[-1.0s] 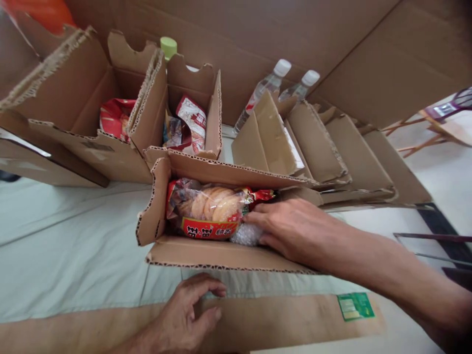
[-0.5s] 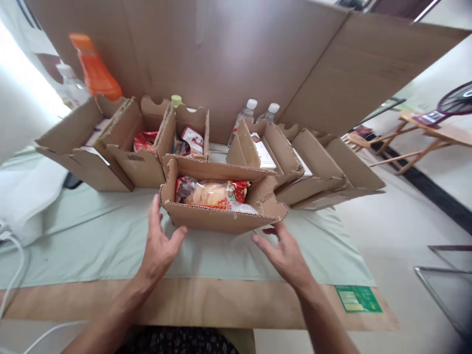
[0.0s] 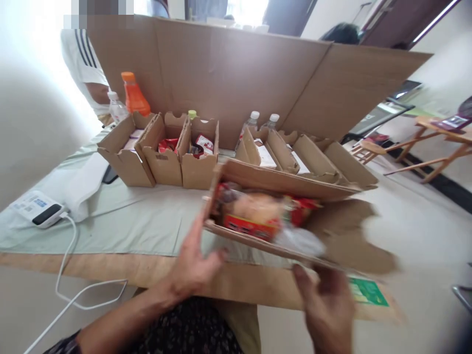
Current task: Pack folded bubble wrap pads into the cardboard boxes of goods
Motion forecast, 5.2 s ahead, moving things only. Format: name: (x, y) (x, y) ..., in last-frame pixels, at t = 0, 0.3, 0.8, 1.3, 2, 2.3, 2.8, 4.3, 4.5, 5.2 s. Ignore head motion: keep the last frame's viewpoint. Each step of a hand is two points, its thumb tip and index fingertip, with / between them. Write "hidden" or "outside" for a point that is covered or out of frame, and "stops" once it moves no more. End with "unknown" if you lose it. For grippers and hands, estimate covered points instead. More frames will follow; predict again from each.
cardboard box with rice cracker pack: (284, 218) (256, 214) (253, 205) (257, 201) (233, 140) stops
cardboard box with maroon and white pouch: (201, 153) (201, 153) (201, 153) (201, 153) (201, 153) (201, 153) (199, 152) (251, 189) stops
bubble wrap pad: (299, 241) (274, 236) hidden hidden hidden hidden hidden hidden hidden hidden
bubble wrap sheet: hidden hidden hidden hidden hidden hidden hidden (85, 178) (85, 178) (179, 228)
left hand: (224, 245)/(211, 204) (203, 242)/(189, 205) (224, 203)/(209, 180) (233, 193)/(224, 177) (215, 207)/(215, 200) (216, 211)/(218, 206) (189, 209)/(188, 201) (189, 244)/(194, 227) (192, 246)/(198, 229) (156, 221)/(174, 225)

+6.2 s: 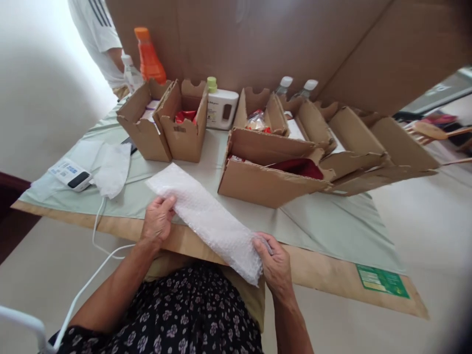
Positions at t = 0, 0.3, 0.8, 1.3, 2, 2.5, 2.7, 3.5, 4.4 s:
bubble wrap sheet: (208, 220) (205, 218) (225, 209) (234, 224) (205, 228) (201, 207) (201, 204) (200, 215) (200, 212)
bubble wrap sheet: (206, 221) (203, 220) (190, 231) (114, 197) (119, 193) stops
left hand: (177, 196)/(170, 195) (175, 191)/(171, 195) (154, 189)/(149, 199) (98, 171)/(34, 155) (192, 214)/(202, 204) (190, 227)/(189, 207) (190, 226)/(189, 206) (190, 237)/(195, 225) (185, 217)/(181, 203)
right hand: (254, 239)/(251, 238) (255, 232)/(250, 230) (274, 224)/(270, 225) (278, 235)/(278, 226) (219, 283)/(212, 270) (212, 232)/(219, 207) (215, 245)/(205, 233) (209, 237)/(202, 230) (209, 217)/(203, 208)

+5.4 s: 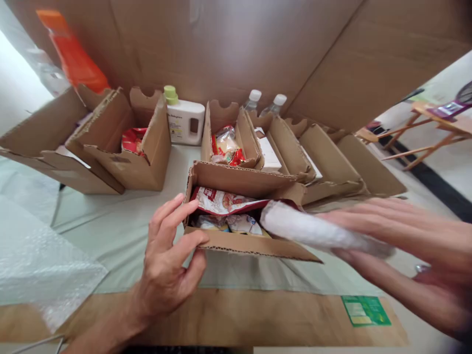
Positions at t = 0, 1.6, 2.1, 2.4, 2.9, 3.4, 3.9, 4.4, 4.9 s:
cardboard box with maroon and white pouch: (247, 211) (463, 303) (406, 259) (455, 269) (162, 222) (155, 211) (158, 206) (182, 165) (185, 144)
bubble wrap sheet: (321, 231) hidden hidden hidden hidden hidden (180, 199) (195, 163) (194, 137)
left hand: (194, 241)/(207, 241) (248, 316)/(215, 212) (244, 317)/(205, 203) (274, 344)/(221, 212) (130, 313)/(93, 269) (159, 321)/(119, 286) (171, 324)/(145, 287) (204, 248)/(183, 211) (164, 258)/(163, 227)

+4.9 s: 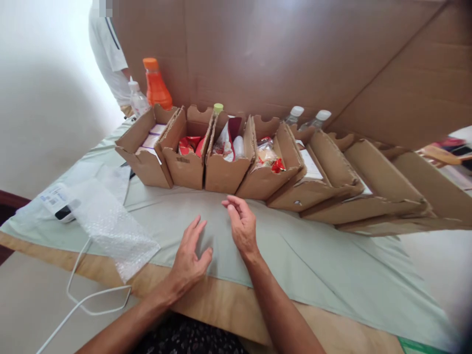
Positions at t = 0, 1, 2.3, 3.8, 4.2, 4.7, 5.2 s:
cardboard box with red snack bags: (188, 148) (246, 261) (270, 210) stops
bubble wrap sheet: (114, 228) (114, 228) (103, 224) (179, 311) (186, 257) (169, 255) (178, 230)
left hand: (206, 247)/(207, 220) (185, 263)/(181, 238) (145, 282)/(153, 267) (164, 251)/(173, 233) (168, 227)/(170, 211) (140, 348)/(169, 271) (164, 251)/(168, 228)
right hand: (230, 204)/(225, 196) (330, 301)/(353, 262) (151, 244)/(144, 247) outside/(204, 352) (205, 299)/(199, 287) (197, 297)/(192, 282) (196, 282)/(186, 265)

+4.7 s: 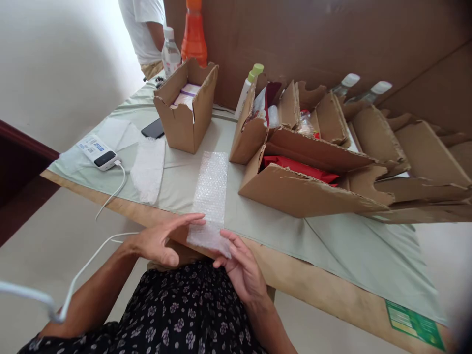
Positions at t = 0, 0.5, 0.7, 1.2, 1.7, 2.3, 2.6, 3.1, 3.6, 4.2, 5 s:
bubble wrap sheet: (210, 202) (211, 188) (209, 188) (208, 192) (210, 188) (209, 191) (208, 201) (208, 213) (305, 228) (288, 167) (271, 171)
left hand: (185, 265)/(203, 219) (192, 207)/(196, 189) (190, 208)/(193, 191) (194, 226)/(205, 220) (196, 207)/(199, 195) (198, 205)/(202, 195) (199, 207)/(203, 200) (203, 210)/(195, 192) (265, 223)/(260, 176) (267, 192)/(284, 189) (256, 196)/(245, 162)
right hand: (227, 242)/(219, 233) (221, 234)/(213, 219) (217, 221)/(207, 214) (217, 223)/(207, 219) (217, 216)/(210, 210) (218, 214)/(213, 207) (219, 217)/(217, 205) (220, 219)/(216, 213) (322, 248)/(318, 232) (296, 162)/(293, 168) (373, 222)/(383, 209)

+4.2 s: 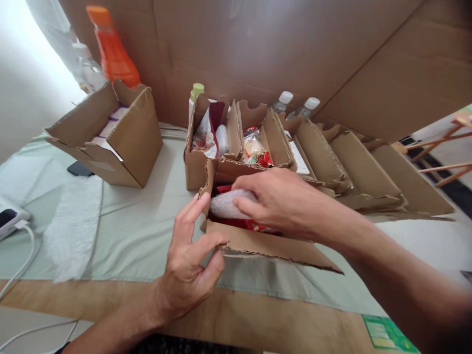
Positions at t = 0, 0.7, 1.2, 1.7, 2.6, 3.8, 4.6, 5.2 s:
cardboard box with red snack bags: (262, 224) (262, 224) hidden hidden (150, 232) (160, 139) (158, 135) (158, 135)
cardboard box with white and purple packs: (111, 134) (111, 134) (111, 134) (111, 134) (111, 134) (111, 134) (106, 134) (175, 237)
bubble wrap sheet: (232, 205) (220, 206) (366, 256) (365, 256) (125, 242) hidden hidden hidden
left hand: (213, 243)/(229, 241) (208, 239)/(189, 199) (295, 327)/(281, 232) (295, 349)/(274, 234) (134, 308)/(91, 276) (180, 209)/(174, 183) (134, 271)/(129, 247) (109, 299)/(79, 266)
right hand: (241, 196)/(240, 202) (328, 252)/(334, 230) unknown

